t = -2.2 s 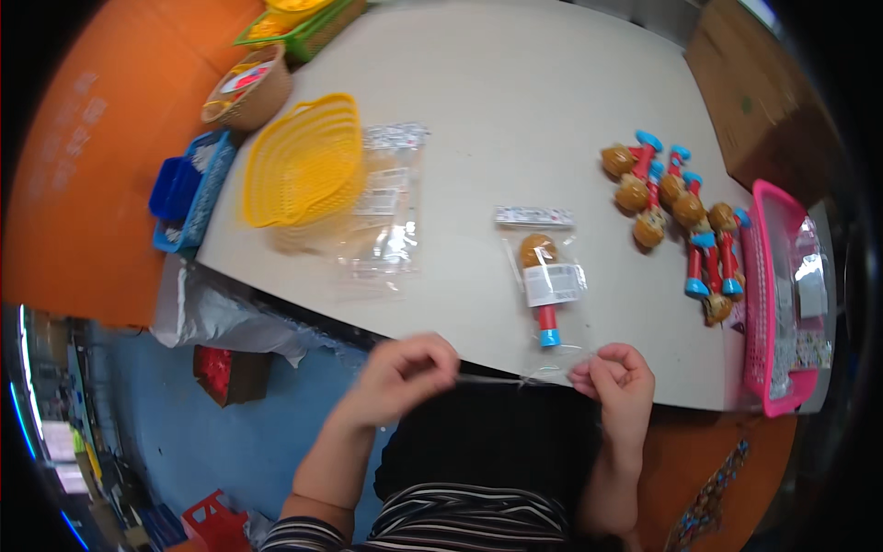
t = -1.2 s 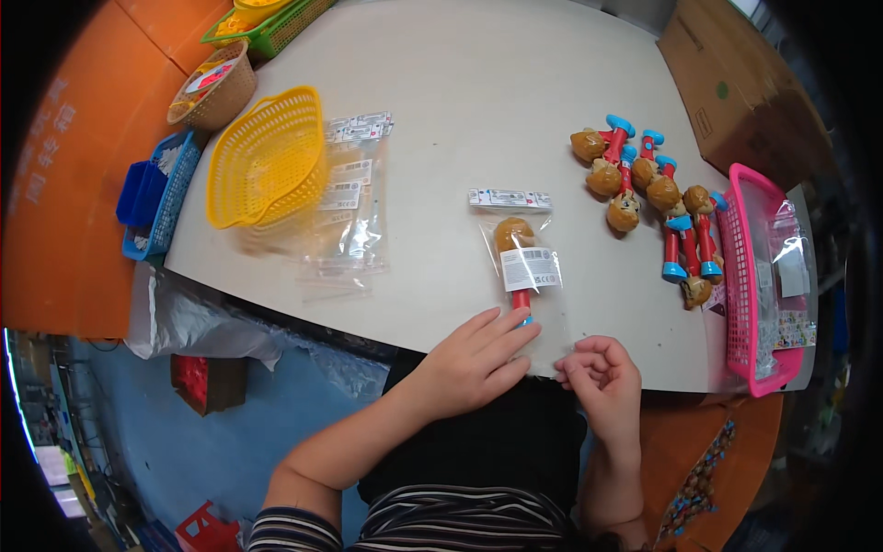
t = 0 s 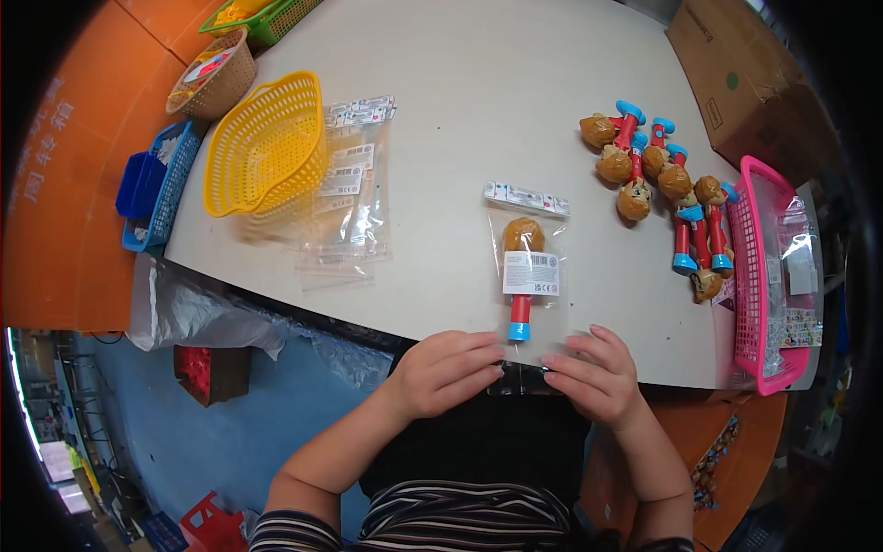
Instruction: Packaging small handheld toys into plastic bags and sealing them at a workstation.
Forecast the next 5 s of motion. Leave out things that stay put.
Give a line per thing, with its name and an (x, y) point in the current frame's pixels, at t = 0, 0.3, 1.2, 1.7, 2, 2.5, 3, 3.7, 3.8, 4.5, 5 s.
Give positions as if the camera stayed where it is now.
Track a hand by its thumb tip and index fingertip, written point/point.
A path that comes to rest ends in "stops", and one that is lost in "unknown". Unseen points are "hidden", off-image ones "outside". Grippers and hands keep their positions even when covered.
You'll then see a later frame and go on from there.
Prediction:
brown-headed toy with red handle: (521, 276) (527, 280) (519, 280) (521, 289) (522, 290) (523, 291) (492, 297) hidden hidden hidden hidden
clear plastic bag with label: (527, 279) (529, 281) (523, 282) (523, 285) (524, 286) (524, 286) (499, 293) (336, 337) hidden hidden hidden
clear plastic bag with label: hidden hidden hidden hidden hidden hidden hidden hidden hidden (353, 188) (481, 198)
left hand: (487, 377)/(499, 367) (496, 378)/(507, 367) (498, 389)/(503, 368) (496, 378)/(497, 372) (496, 380)/(493, 366) (501, 369)/(487, 351) (505, 358)/(481, 302) (346, 339)/(337, 331) (349, 338)/(339, 331) (362, 226)/(351, 224) (503, 255)/(498, 255)
right hand: (561, 380)/(555, 376) (558, 382)/(560, 374) (566, 367)/(568, 361) (571, 369)/(576, 359) (573, 367)/(574, 336) (580, 350)/(573, 355) (536, 375)/(530, 383) (637, 228)/(659, 196) (627, 228)/(649, 192) (653, 271)/(651, 264) (524, 258)/(506, 256)

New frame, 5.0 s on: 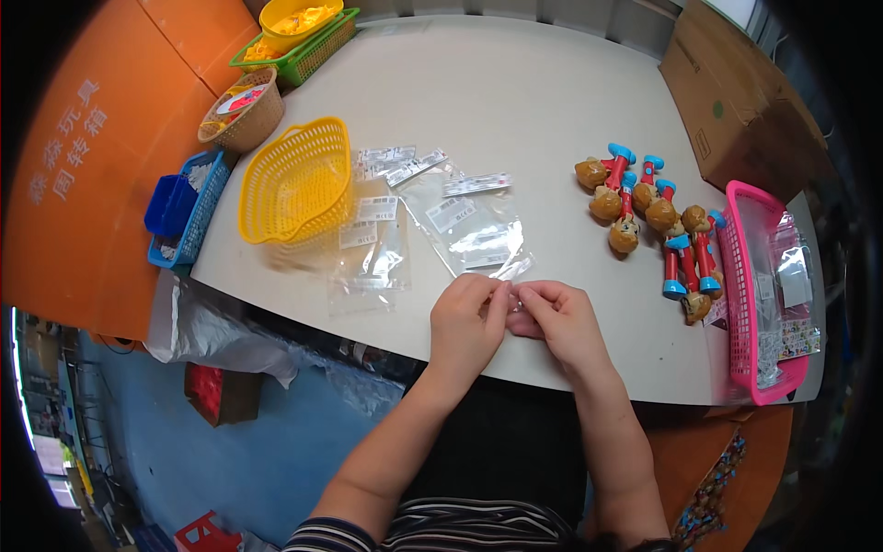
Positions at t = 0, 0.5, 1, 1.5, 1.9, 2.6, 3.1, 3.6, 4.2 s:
brown-headed toy with red handle: (611, 185) (611, 185) (611, 185) (611, 185) (611, 185) (611, 185) (567, 344) (567, 344) (574, 326)
clear plastic bag with label: (487, 237) (481, 251) (495, 269) (494, 269) (491, 269) (491, 265) (482, 256) (490, 249) (479, 272)
clear plastic bag with label: (441, 207) (436, 184) (436, 184) (436, 184) (436, 184) (436, 184) (436, 184) hidden hidden
left hand: (506, 288)/(501, 288) (506, 318)/(503, 290) (504, 323)/(508, 308) (507, 316)/(511, 299) (507, 315)/(509, 298) (514, 318)/(514, 302) (522, 310)/(516, 306) (534, 320)/(533, 312) (536, 314)/(534, 306)
right hand: (525, 290)/(509, 289) (522, 308)/(520, 312) (578, 390)/(586, 361) unknown

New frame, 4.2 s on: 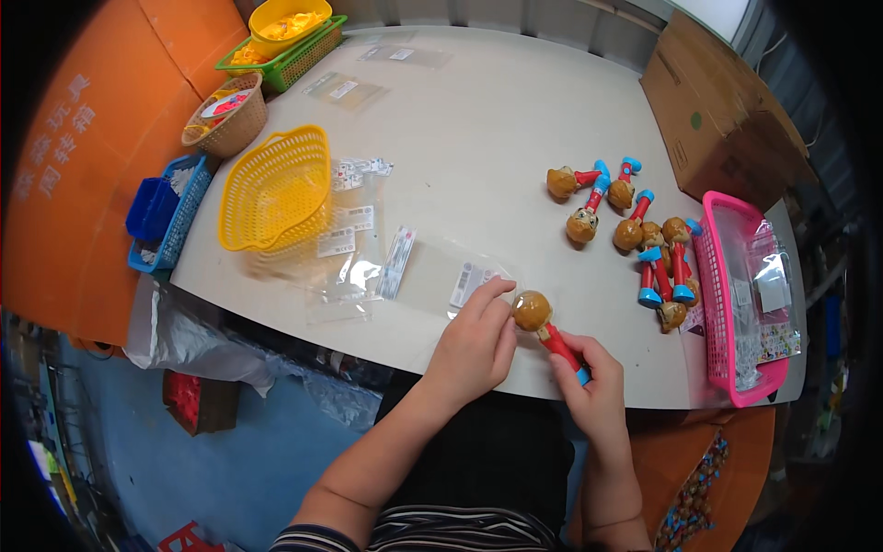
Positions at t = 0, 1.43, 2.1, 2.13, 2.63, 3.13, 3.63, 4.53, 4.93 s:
brown-headed toy with red handle: (549, 334) (526, 343) (525, 343) (524, 337) (537, 301) (531, 298) (528, 299) (538, 294) (530, 294)
clear plastic bag with label: (455, 282) (483, 281) (495, 295) (495, 293) (532, 297) (531, 301) (528, 302) (541, 298) (533, 298)
left hand: (511, 323)/(510, 315) (524, 344)/(526, 329) (536, 367)/(538, 353) (539, 368)/(542, 354) (560, 390)/(560, 374) (520, 381)/(539, 356) (562, 391)/(567, 375) (335, 295)/(339, 303) (265, 198)/(253, 191)
right hand: (559, 353)/(560, 336) (538, 383)/(550, 348) (541, 383)/(553, 364) (540, 384)/(553, 363) (559, 365)/(579, 342) (570, 366)/(571, 348) (574, 369)/(556, 367) (574, 360)/(561, 370) (568, 367)/(559, 368)

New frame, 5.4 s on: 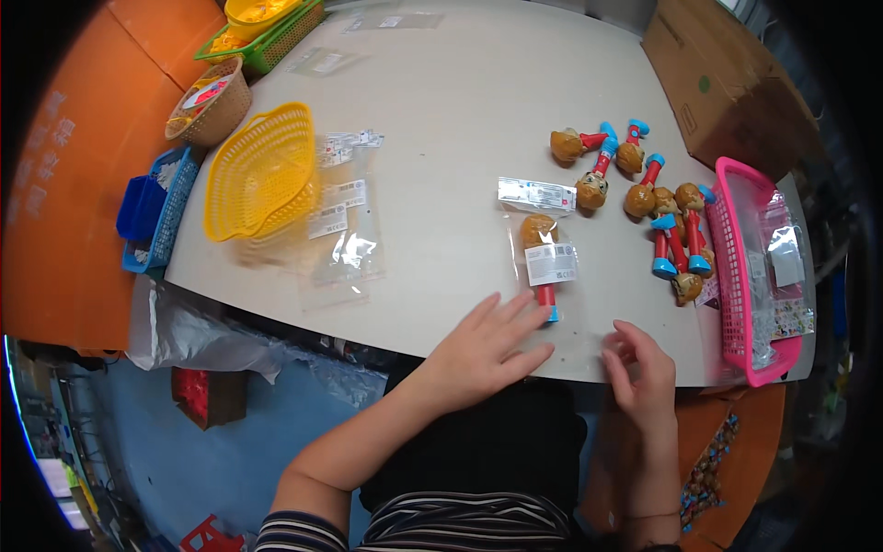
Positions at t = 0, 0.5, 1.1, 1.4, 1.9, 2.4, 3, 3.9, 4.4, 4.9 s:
brown-headed toy with red handle: (544, 266) (540, 274) (538, 278) (557, 286) (554, 286) (556, 291) (555, 297) (512, 392) (427, 433) (400, 392)
clear plastic bag with label: (546, 272) (541, 278) (543, 279) (559, 284) (558, 285) (559, 289) (558, 293) (519, 380) (430, 420) (394, 386)
left hand: (519, 366)/(548, 348) (510, 372)/(519, 361) (509, 368)/(516, 357) (509, 368)/(511, 365) (518, 372)/(523, 369) (513, 370)/(519, 367) (516, 374)/(510, 355) (487, 413)/(486, 372) (435, 449)/(429, 411) (406, 399)/(390, 370)
right hand: (608, 358)/(613, 327) (583, 363)/(579, 353) (577, 368)/(580, 363) (576, 375)/(582, 369) (605, 349)/(600, 342) (591, 370)/(591, 350) (589, 371)/(588, 351) (548, 443)/(537, 425) (472, 471)/(459, 460) (435, 430)/(448, 383)

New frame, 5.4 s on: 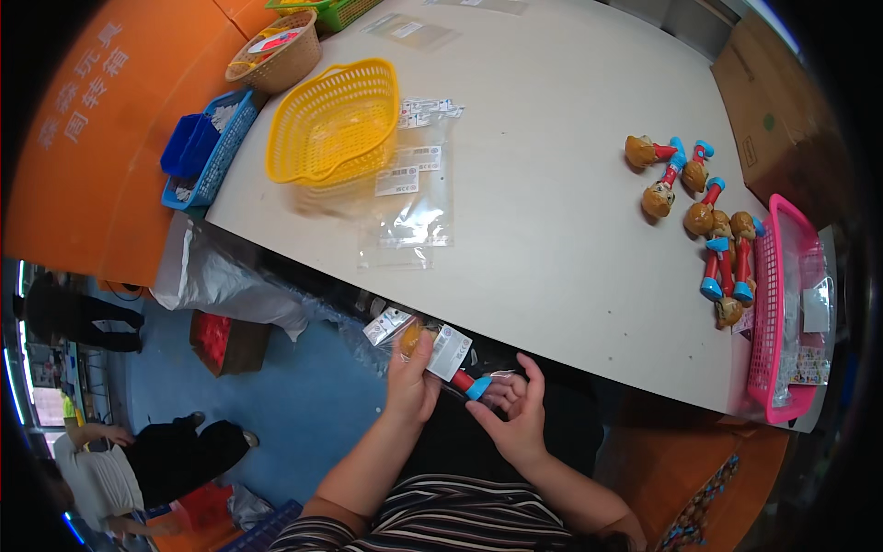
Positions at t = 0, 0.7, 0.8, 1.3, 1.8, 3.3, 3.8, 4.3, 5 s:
clear plastic bag with label: (435, 355) (432, 362) (433, 362) (415, 359) (416, 357) hidden hidden hidden hidden
clear plastic bag with label: hidden hidden hidden hidden hidden hidden (423, 166) (439, 172) (540, 202)
left hand: (425, 336)/(420, 316) (389, 350)/(423, 332) (387, 352)/(420, 332) (380, 346)/(407, 325) (396, 349)/(410, 326) (340, 294)/(335, 282) (427, 255)/(416, 223) (470, 228)/(469, 223) (530, 255)/(544, 233)
right hand: (469, 410)/(510, 357) (477, 403)/(475, 374) (481, 398)/(475, 372) (468, 389)/(450, 384) (458, 392)/(450, 379) (605, 401)/(607, 370) (657, 307)/(655, 300) (654, 304)/(652, 290) (561, 293)/(578, 260)

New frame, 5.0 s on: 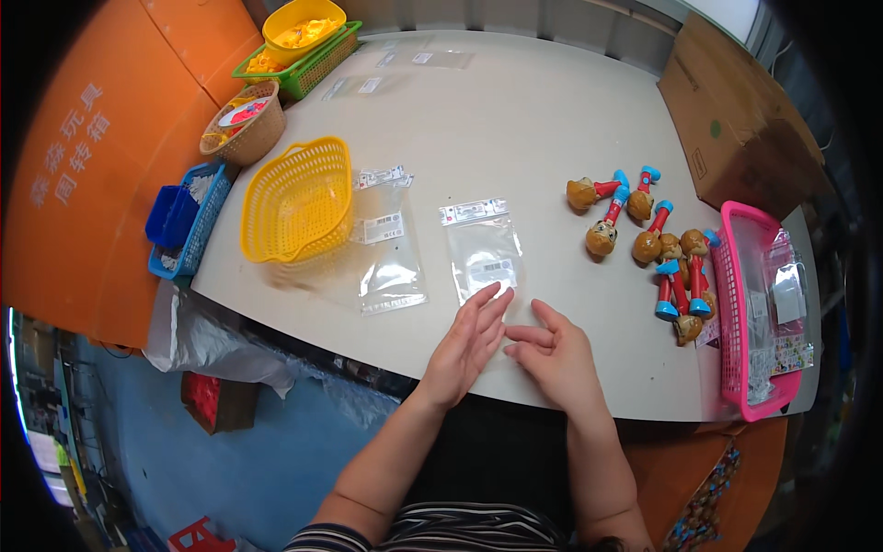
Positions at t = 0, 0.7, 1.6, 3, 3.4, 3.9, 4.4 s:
brown-headed toy with red handle: (608, 224) (608, 224) (611, 226) (548, 366) (561, 347) (555, 355) (574, 365)
clear plastic bag with label: (483, 262) (481, 278) (482, 283) (509, 264) (476, 280) (501, 284) (524, 301)
left hand: (477, 311)/(494, 287) (526, 352)/(523, 327) (510, 339)/(512, 333) (518, 333)/(515, 327) (525, 331)/(524, 323) (534, 339)/(535, 329) (538, 361)/(540, 353)
right hand: (515, 339)/(531, 306) (544, 331)/(546, 328) (631, 222)/(622, 202) (563, 377)/(566, 363) (587, 355)/(570, 363) (585, 358)/(572, 369) (592, 366)/(571, 379)

